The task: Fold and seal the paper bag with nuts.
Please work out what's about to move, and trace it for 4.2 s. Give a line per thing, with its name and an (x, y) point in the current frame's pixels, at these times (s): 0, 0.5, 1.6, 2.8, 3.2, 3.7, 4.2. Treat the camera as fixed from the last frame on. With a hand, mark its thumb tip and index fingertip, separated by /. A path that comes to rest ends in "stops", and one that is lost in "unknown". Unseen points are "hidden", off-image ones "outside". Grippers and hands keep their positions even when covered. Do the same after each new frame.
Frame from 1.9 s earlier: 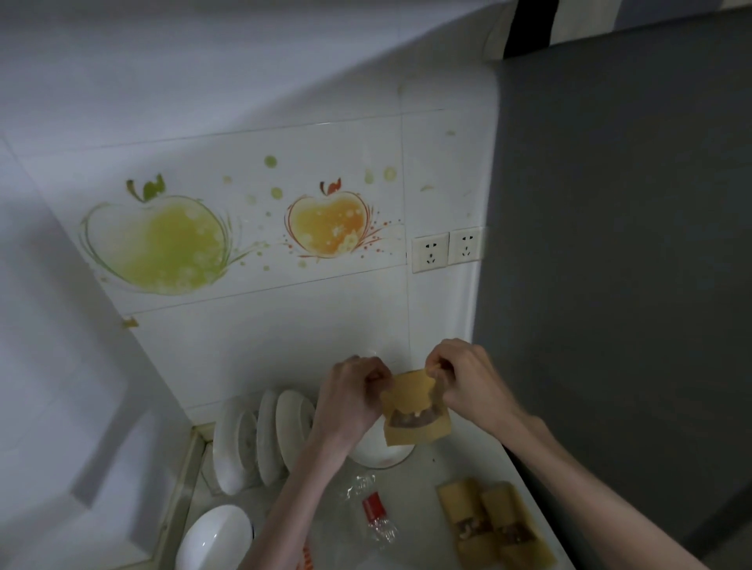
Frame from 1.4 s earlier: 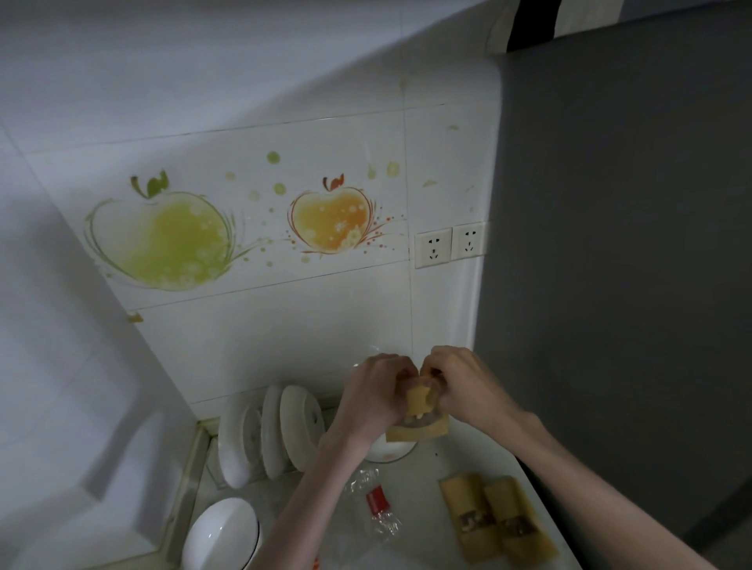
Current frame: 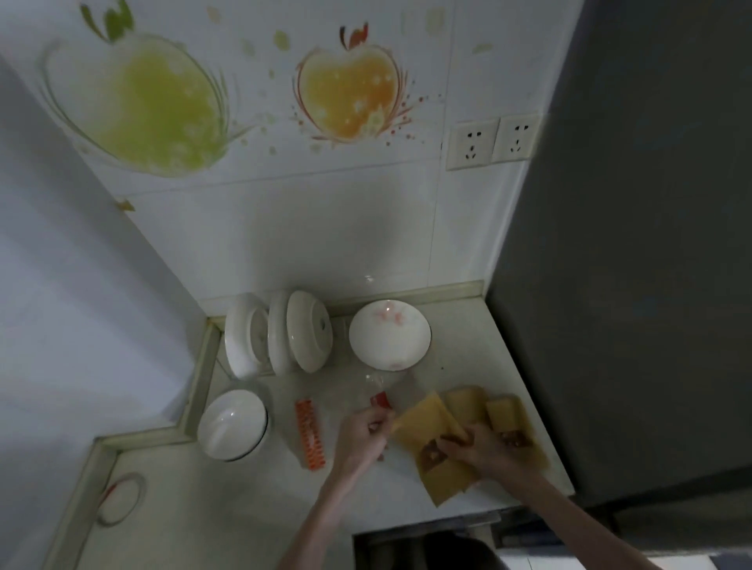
brown paper bag of nuts: (435, 448) (394, 439) (396, 431) stops
brown paper bag of nuts: (468, 409) (468, 409) (454, 389) (376, 323) (382, 312) (409, 312) (430, 315)
left hand: (392, 417)/(398, 414) (362, 469)/(374, 458) (399, 411)/(411, 406) (359, 298)/(366, 297) (353, 275)/(362, 275) (371, 270)/(390, 273) (420, 272)/(428, 273)
right hand: (433, 441)/(435, 440) (420, 470)/(419, 461) (459, 382)/(454, 381) (397, 286)/(390, 292) (411, 268)/(401, 270) (440, 266)/(422, 260) (450, 289)/(427, 281)

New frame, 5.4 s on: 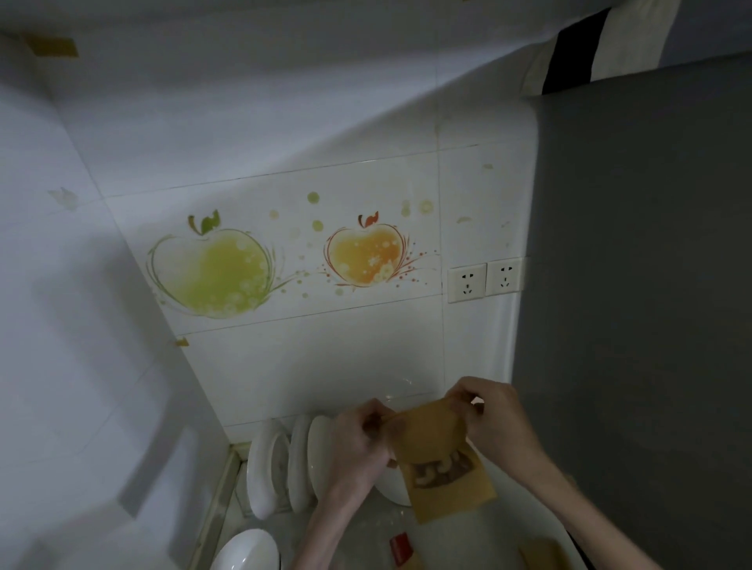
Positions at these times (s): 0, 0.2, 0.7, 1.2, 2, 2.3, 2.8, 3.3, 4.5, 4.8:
brown paper bag of nuts: (438, 461) (439, 472) outside outside outside stops
brown paper bag of nuts: (545, 556) (545, 556) (545, 556) (545, 556) outside (526, 529) (455, 470) (435, 460) (451, 459) (453, 447)
left hand: (398, 418)/(402, 432) (398, 434)/(399, 450) (404, 530)/(390, 519) outside outside/(436, 564) (442, 554)/(449, 545) (456, 455)/(456, 447) (415, 433)/(426, 425) (431, 426)/(440, 428) (423, 418)/(428, 419)
right hand: (455, 403)/(443, 412) (445, 428)/(437, 421) outside/(479, 553) outside (555, 552)/(548, 553) (528, 531)/(525, 531) (468, 459)/(476, 471) (454, 425)/(439, 424) (473, 443)/(452, 436) (480, 408)/(462, 415)

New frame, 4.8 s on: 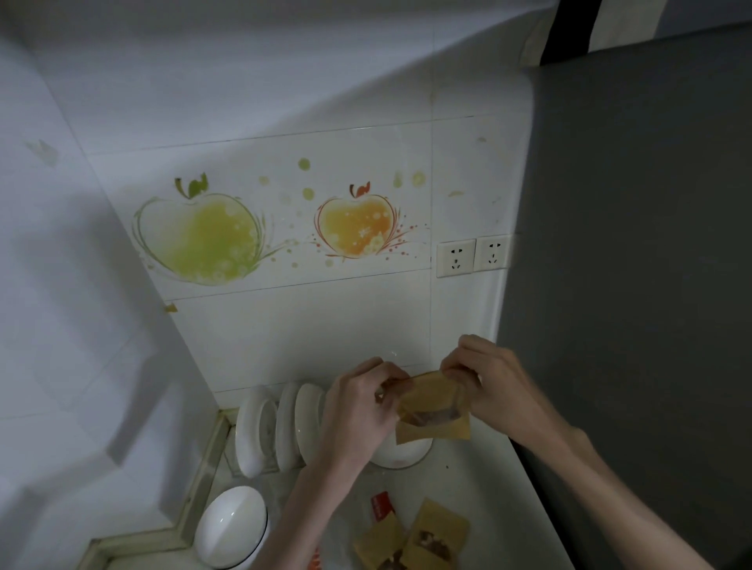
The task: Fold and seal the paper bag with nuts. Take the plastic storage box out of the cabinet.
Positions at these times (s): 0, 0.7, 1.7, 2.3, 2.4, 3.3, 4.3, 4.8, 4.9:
brown paper bag of nuts: (432, 408) (443, 436) (424, 506) (476, 527) (476, 527) (476, 527) hidden hidden hidden
left hand: (405, 380)/(410, 381) (420, 396)/(424, 401) (388, 471)/(390, 462) (380, 543)/(376, 531) (370, 555)/(369, 545) outside unknown
right hand: (459, 372)/(442, 378) (462, 396)/(447, 402) (434, 525)/(430, 515) (515, 567)/(513, 568) outside outside unknown

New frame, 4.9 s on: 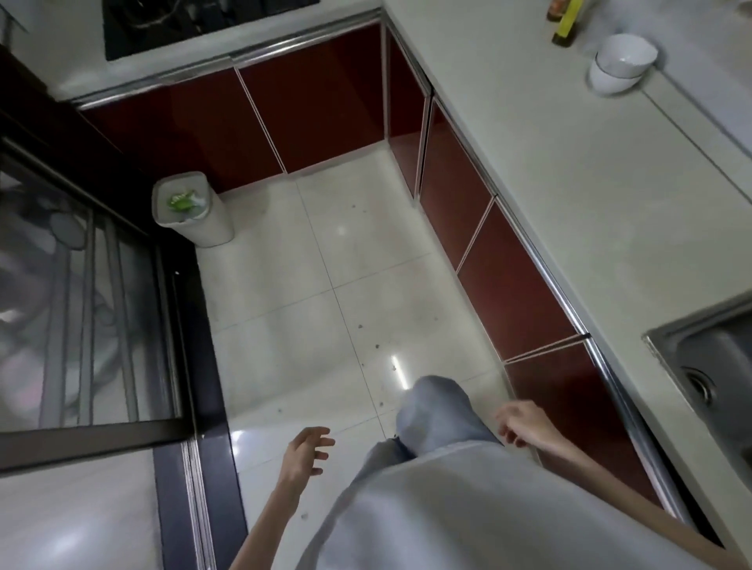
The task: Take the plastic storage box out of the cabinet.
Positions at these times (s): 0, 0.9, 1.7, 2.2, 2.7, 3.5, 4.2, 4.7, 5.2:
dark red cabinet door: (404, 112) (404, 112) (404, 112) (407, 108) (372, 88) (335, 94) stops
clear plastic storage box: hidden hidden hidden hidden (417, 113) (417, 113) (419, 122) (398, 122) (333, 76)
white box lid with gray handle: hidden hidden hidden hidden (421, 112) (421, 112) (417, 116) (398, 112) (335, 66)
left hand: (316, 438)/(330, 436) (277, 232)/(288, 234) (348, 98)/(353, 100) (404, 81)/(402, 86) (348, 79)/(350, 64) (344, 122)/(352, 118) (350, 162)/(358, 160) (351, 142)/(360, 140) (330, 82)/(328, 83)
right hand: (512, 423)/(495, 426) (436, 189)/(420, 190) (409, 115)/(411, 114) (405, 120)/(420, 113) (343, 129)/(340, 119) (401, 133)/(398, 128) (416, 141)/(416, 139) (404, 136)/(404, 131) (359, 102)/(360, 99)

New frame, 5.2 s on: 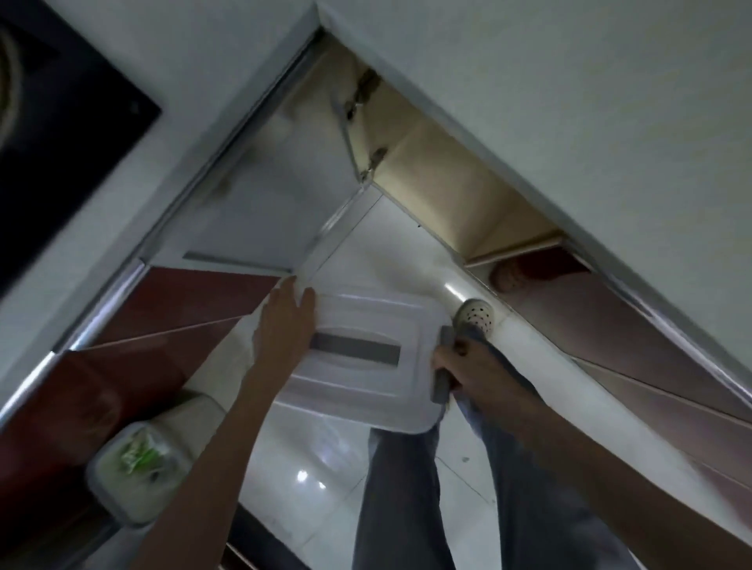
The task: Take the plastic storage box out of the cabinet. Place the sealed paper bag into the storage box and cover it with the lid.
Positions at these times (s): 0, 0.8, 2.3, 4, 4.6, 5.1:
clear plastic storage box: (356, 362) outside hidden outside outside outside
white box lid with gray handle: (355, 350) outside hidden outside outside outside
left hand: (309, 291)/(294, 277) outside unknown
right hand: (430, 358)/(436, 361) outside unknown

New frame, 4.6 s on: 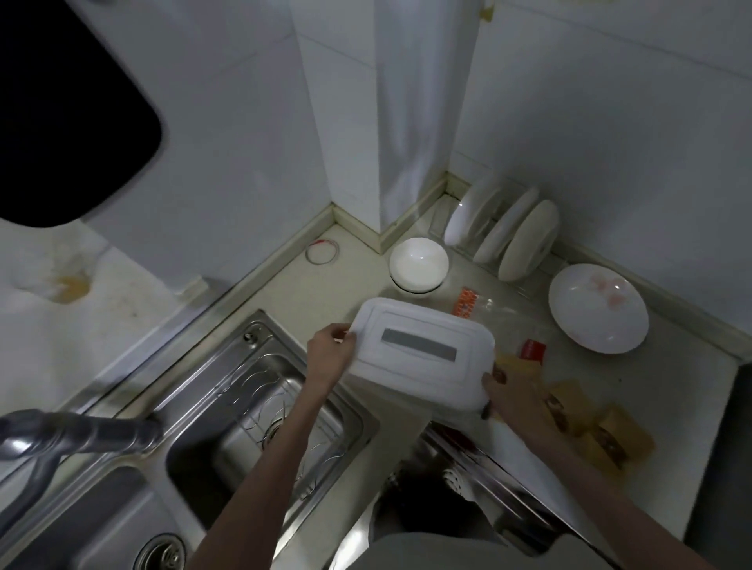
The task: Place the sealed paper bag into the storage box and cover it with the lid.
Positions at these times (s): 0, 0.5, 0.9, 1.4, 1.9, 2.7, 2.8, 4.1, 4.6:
brown paper bag of nuts: (517, 373) (517, 373) (517, 373) (517, 373) (517, 373) (517, 373) (517, 373) (513, 390) (507, 389)
brown paper bag of nuts: (565, 409) (565, 409) (565, 409) (565, 409) (565, 409) (574, 417) (583, 424) (403, 342) (400, 348)
brown paper bag of nuts: (615, 444) (615, 444) (615, 444) (615, 444) (615, 444) (613, 457) (615, 465) (438, 377) (438, 377)
white box lid with gray handle: (419, 347) (314, 313) (324, 310) (335, 304) stops
left hand: (351, 332)/(349, 326) (283, 376)/(285, 354) (304, 359)/(312, 347) (399, 286)/(393, 273) (584, 407)/(581, 387) (582, 428)/(571, 426) (582, 435)/(580, 437) (405, 353)/(404, 337) (392, 349)/(374, 320)
right hand: (488, 375)/(484, 388) (403, 325)/(404, 304) (480, 364)/(463, 353) (562, 405)/(552, 390) (627, 471)/(624, 463) (604, 453)/(628, 473) (608, 457)/(625, 474) (531, 385)/(528, 376) (502, 385)/(551, 380)

